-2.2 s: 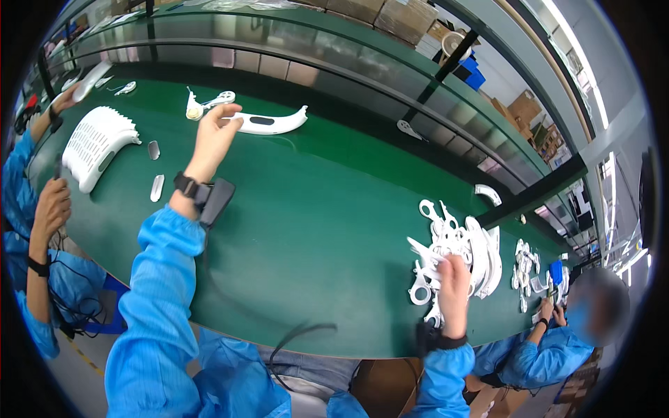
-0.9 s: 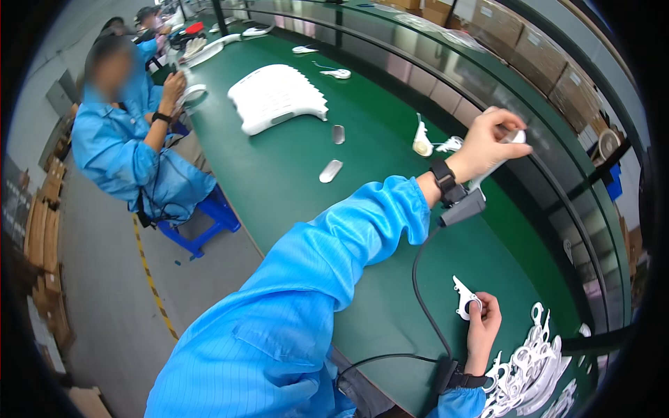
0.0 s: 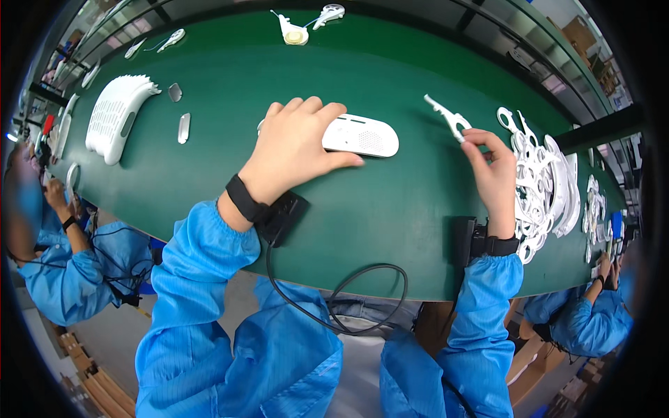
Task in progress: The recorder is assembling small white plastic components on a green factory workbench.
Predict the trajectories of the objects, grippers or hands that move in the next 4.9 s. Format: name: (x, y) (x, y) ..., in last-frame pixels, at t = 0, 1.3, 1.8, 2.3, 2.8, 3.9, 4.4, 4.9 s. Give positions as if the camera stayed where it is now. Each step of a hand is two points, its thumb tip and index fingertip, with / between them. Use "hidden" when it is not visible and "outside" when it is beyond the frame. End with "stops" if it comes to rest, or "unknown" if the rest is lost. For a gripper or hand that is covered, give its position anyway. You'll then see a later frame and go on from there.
curved white plastic housing shell: (332, 134) (340, 133) (336, 129) (340, 131) (342, 134) (342, 138) (366, 130) (429, 50)
white ring bracket with pointed arm: (451, 119) (371, 139) (371, 137) (369, 139) (368, 143) (360, 138) (367, 139) (423, 49)
left hand: (349, 159)/(340, 115) (355, 142)/(356, 125) (357, 144)/(360, 125) (353, 149)/(358, 131) (351, 158)/(360, 134) (343, 147)/(361, 104) (333, 157)/(358, 103) (403, 60)/(416, 19)
right hand: (460, 146)/(461, 139) (387, 158)/(387, 142) (390, 150)/(390, 146) (375, 165)/(385, 134) (371, 175)/(380, 137) (375, 178)/(377, 141) (466, 145)/(464, 125) (529, 169)/(523, 164)

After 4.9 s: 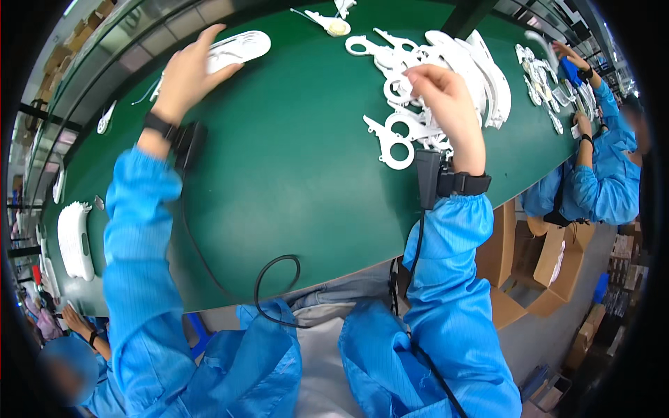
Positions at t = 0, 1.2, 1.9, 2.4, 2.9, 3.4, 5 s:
curved white plastic housing shell: (222, 56) (276, 20) stops
white ring bracket with pointed arm: (400, 90) (272, 134) (268, 132) (265, 136) (260, 134) (243, 135) (241, 139)
curved white plastic housing shell: hidden (52, 194) (52, 194) (52, 194) (52, 194) (52, 194) (110, 119)
left hand: (231, 69)/(220, 27) (261, 151)/(253, 125) (256, 150)/(256, 127) (253, 151)/(253, 132) (247, 150)/(243, 129) (230, 145)/(225, 129) (104, 124)/(99, 132)
right hand: (409, 84)/(403, 82) (285, 119)/(282, 117) (273, 118)/(273, 115) (272, 114)/(271, 117) (268, 112)/(267, 95) (260, 145)/(249, 127) (255, 151)/(254, 137)

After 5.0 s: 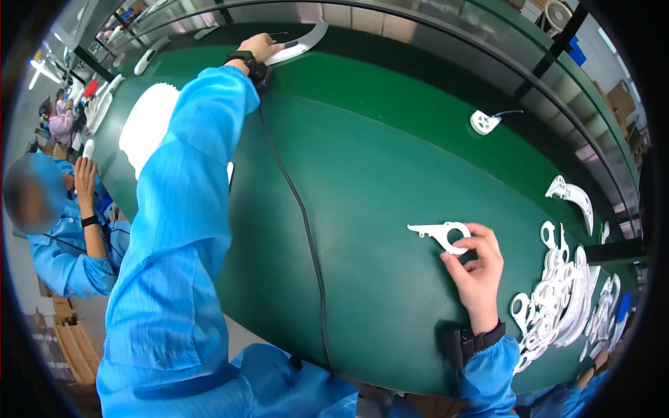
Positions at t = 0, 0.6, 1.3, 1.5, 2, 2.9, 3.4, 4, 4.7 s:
curved white plastic housing shell: (296, 48) (338, 54) (164, 146) (169, 139) (166, 145) stops
left hand: (285, 46)/(271, 47) (330, 69)/(313, 58) (171, 157)/(161, 143) (172, 145)/(160, 126) (392, 182)/(390, 181) (390, 208)/(395, 208) (380, 203)/(387, 204) (382, 204)/(390, 205) (385, 204)/(394, 203)
right hand: (446, 256)/(458, 246) (452, 246)/(461, 239) (444, 245)/(453, 237) (445, 245)/(454, 237) (454, 243)/(456, 237) (452, 249)/(456, 243) (440, 254)/(447, 244) stops

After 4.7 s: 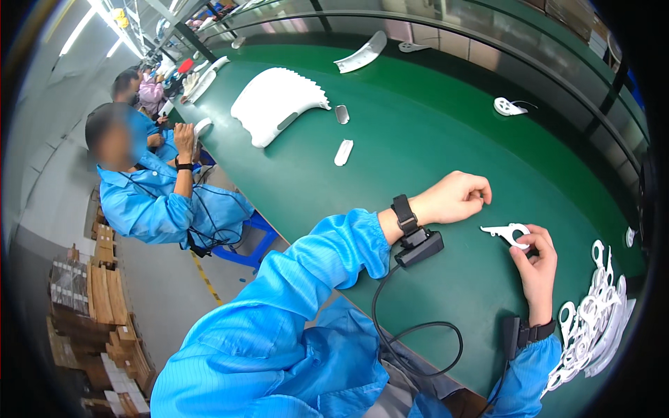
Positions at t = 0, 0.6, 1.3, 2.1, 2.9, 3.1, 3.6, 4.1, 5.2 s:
white ring bracket with pointed arm: (509, 233) (514, 235) (534, 217) (487, 260) (487, 262) (487, 262) (487, 264) (486, 259) (490, 257)
curved white plastic housing shell: (363, 54) (406, 49) (493, 166) (495, 260) (494, 256) stops
left hand: (477, 202)/(483, 202) (400, 55)/(396, 38) (447, 137)/(433, 142) (467, 241)/(483, 245) (467, 263)/(489, 249) (469, 262)/(492, 250) (455, 268)/(485, 253) (453, 256)/(483, 249) (466, 255)/(509, 207)
right hand: (513, 251)/(519, 245) (513, 248)/(520, 242) (545, 222)/(528, 232) (482, 285)/(491, 283) (481, 287)/(489, 279) (478, 285)/(490, 276) (464, 308)/(484, 280) (468, 300)/(488, 271) (513, 276)/(540, 248)

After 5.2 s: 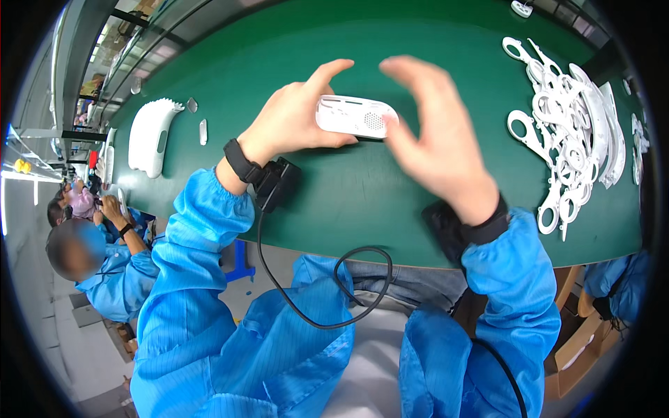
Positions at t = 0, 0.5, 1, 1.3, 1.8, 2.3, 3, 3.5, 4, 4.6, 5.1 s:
white ring bracket with pointed arm: (362, 119) (371, 1) outside hidden hidden hidden hidden hidden hidden hidden hidden
curved white plastic housing shell: (334, 115) (354, 1) outside stops
white ring bracket with pointed arm: (527, 133) (527, 133) (502, 125) (456, 97) (441, 106) (441, 110) stops
left hand: (345, 136)/(350, 63) (356, 21)/outside (382, 32)/outside (391, 81)/(389, 55) (373, 87)/(375, 77) (374, 90)/(374, 84) stops
right hand: (395, 118)/(399, 69) (521, 108)/(521, 93) (500, 111)/(494, 96) (470, 87)/(465, 79) (447, 90)/(446, 87) (444, 97)/(443, 92) (439, 99)/(438, 94) (439, 99)/(438, 93) unknown

